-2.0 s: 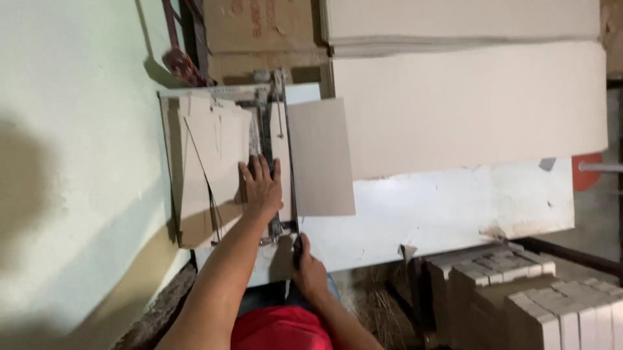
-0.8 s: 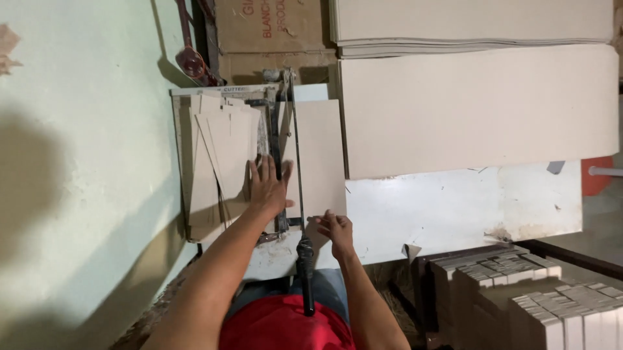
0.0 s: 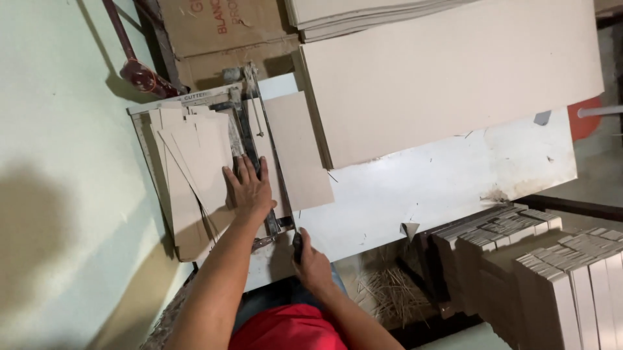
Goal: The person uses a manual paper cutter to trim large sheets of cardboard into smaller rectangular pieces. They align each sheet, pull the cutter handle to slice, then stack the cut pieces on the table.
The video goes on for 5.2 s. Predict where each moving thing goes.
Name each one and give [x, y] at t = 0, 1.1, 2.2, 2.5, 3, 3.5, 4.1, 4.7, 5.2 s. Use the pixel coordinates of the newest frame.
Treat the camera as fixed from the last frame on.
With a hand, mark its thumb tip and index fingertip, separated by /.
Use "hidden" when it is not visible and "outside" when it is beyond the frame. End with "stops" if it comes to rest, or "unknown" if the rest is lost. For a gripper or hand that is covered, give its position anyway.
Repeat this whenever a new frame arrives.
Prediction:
paper cutter blade arm with black handle: [287, 199] [290, 217] [288, 212] [289, 216] [289, 216] [289, 216] [289, 216] [287, 214] [288, 199]
small cardboard sheet: [297, 153] [287, 164] [294, 156] [293, 155] [293, 156] [293, 165] [276, 155] [276, 157] [289, 154]
left hand: [275, 204]/[262, 159] [264, 202]/[264, 192] [268, 202]/[286, 167] [274, 232]/[271, 236] [236, 221]/[251, 206] [253, 220]/[258, 204] [273, 196]/[265, 162] [273, 203]/[261, 154] [273, 199]/[261, 155]
right hand: [295, 259]/[304, 228] [315, 200]/[316, 190] [282, 266]/[304, 232] [300, 210]/[316, 203] [296, 210]/[321, 197] [313, 210]/[315, 198] [302, 197]/[301, 189] [278, 273]/[301, 231] [300, 254]/[303, 226]

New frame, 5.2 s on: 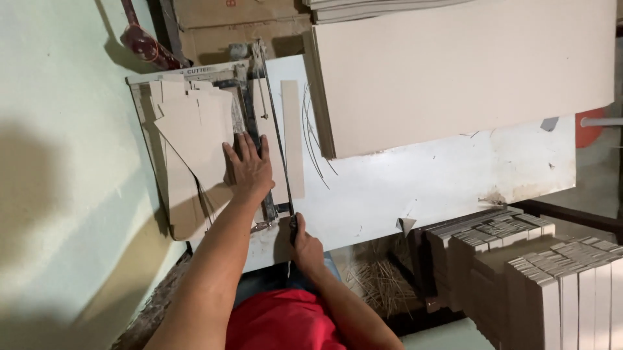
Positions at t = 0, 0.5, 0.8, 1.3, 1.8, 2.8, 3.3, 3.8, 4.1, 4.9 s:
paper cutter blade arm with black handle: [287, 185] [287, 202] [287, 202] [287, 202] [287, 202] [287, 200] [288, 188] [287, 208] [281, 213] [283, 198]
small cardboard sheet: [292, 139] [292, 140] [291, 137] [286, 146] [271, 140] [270, 138] [268, 134] [272, 158] [218, 196] hidden
thin cardboard trimmings: [313, 141] [313, 141] [313, 141] [313, 141] [313, 141] [313, 141] [313, 141] [313, 141] [313, 141] [306, 130]
left hand: [273, 184]/[263, 137] [281, 202]/[274, 209] [240, 213]/[240, 212] [243, 207]/[246, 201] [257, 200]/[257, 192] [267, 183]/[258, 147] [274, 184]/[263, 139] [285, 205]/[285, 198] [246, 223]/[247, 220] [212, 270]/[187, 247]
right hand: [295, 241]/[300, 213] [302, 192]/[309, 197] [291, 187]/[307, 180] [293, 189]/[298, 189] [285, 165]/[292, 146] [282, 231]/[302, 199] [284, 246]/[297, 220] [281, 263]/[293, 229] [276, 272]/[291, 235] [295, 153]/[318, 143]

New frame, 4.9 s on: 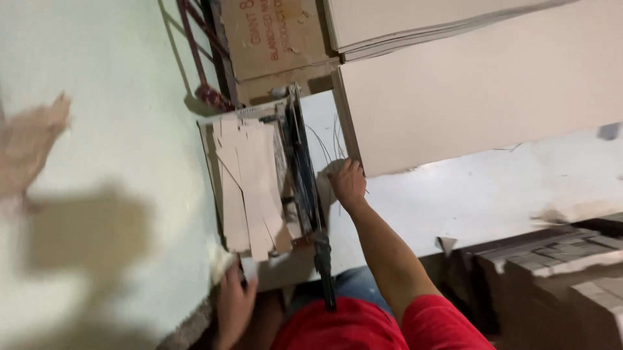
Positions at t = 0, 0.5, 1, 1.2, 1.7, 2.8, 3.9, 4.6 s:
thin cardboard trimmings: [337, 156] [346, 202] [431, 321] outside hidden hidden hidden hidden
left hand: [253, 277]/[234, 256] [250, 302]/[244, 286] [268, 307]/[264, 294] [273, 326]/[268, 314] [272, 286]/[263, 270] [229, 203]/[213, 194] [228, 206]/[213, 193] [227, 211]/[212, 193]
right hand: [326, 175]/[346, 164] [370, 230]/[369, 229] outside outside [437, 289]/[443, 284] [241, 186]/[261, 187] [219, 180]/[255, 179] [219, 185]/[253, 175]

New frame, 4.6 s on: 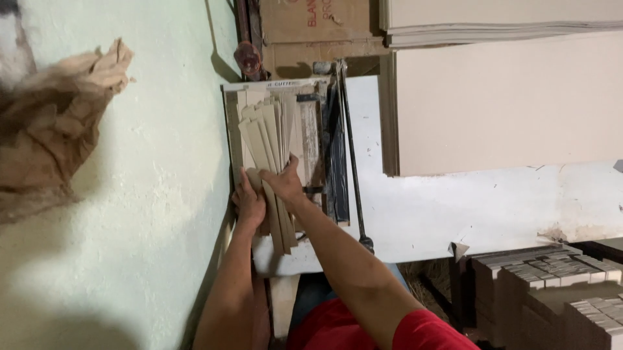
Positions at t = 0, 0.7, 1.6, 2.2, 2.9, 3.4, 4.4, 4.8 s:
bundle of cut cardboard strips: [269, 170] [285, 163] [269, 200] [271, 249] [519, 244] [443, 214] [442, 203] [438, 204]
left hand: [256, 192]/[240, 170] [232, 166]/[236, 170] [256, 210]/[253, 212] [276, 256]/[276, 248] [535, 319]/[501, 228] [441, 238]/[465, 201] [449, 225]/[457, 188] [444, 225]/[457, 189]
right hand: [259, 166]/[290, 158] [265, 152]/[296, 138] [274, 206]/[287, 197] [272, 259]/[292, 226] [525, 314]/[511, 252] [498, 269]/[496, 250] [454, 228]/[465, 194] [456, 227]/[464, 193]

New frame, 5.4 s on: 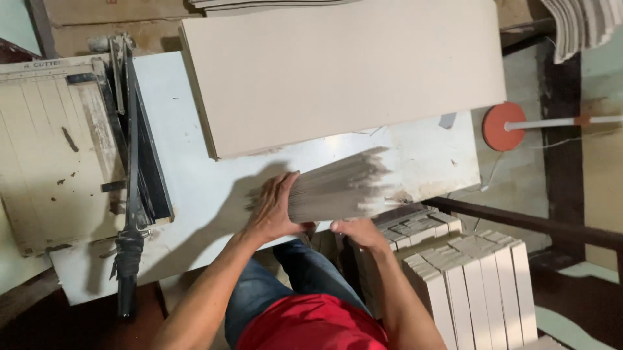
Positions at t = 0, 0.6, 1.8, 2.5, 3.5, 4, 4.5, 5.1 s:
bundle of cut cardboard strips: [326, 192] [312, 225] [327, 198] [291, 185] [288, 183] [292, 186] [289, 183] [306, 202]
left hand: [309, 226]/[296, 172] [313, 265]/[297, 184] [315, 218]/[316, 171] [308, 217]/[314, 177] [291, 206]/[291, 165] [293, 204]/[292, 168] [290, 207]/[296, 169] [320, 228]/[300, 173]
right hand: [328, 230]/[334, 222] [309, 295]/[342, 190] [351, 220]/[360, 171] [327, 211]/[325, 166] [286, 216]/[296, 177] [316, 205]/[321, 162] [332, 202]/[327, 167] [308, 238]/[294, 192]

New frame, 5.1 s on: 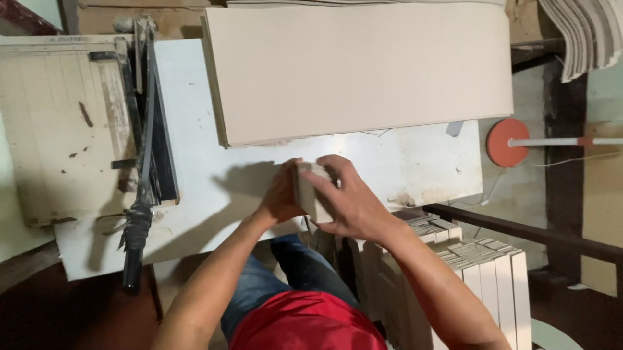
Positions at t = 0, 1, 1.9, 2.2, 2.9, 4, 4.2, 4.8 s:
bundle of cut cardboard strips: [313, 192] [293, 184] [383, 277] [434, 345] outside outside outside outside
left hand: [324, 220]/[308, 164] [287, 207]/[305, 173] [353, 274]/[403, 306] outside/[416, 287] outside outside outside outside
right hand: [314, 225]/[304, 178] [343, 185]/[344, 169] [393, 343]/[369, 275] outside/[430, 328] outside outside outside outside

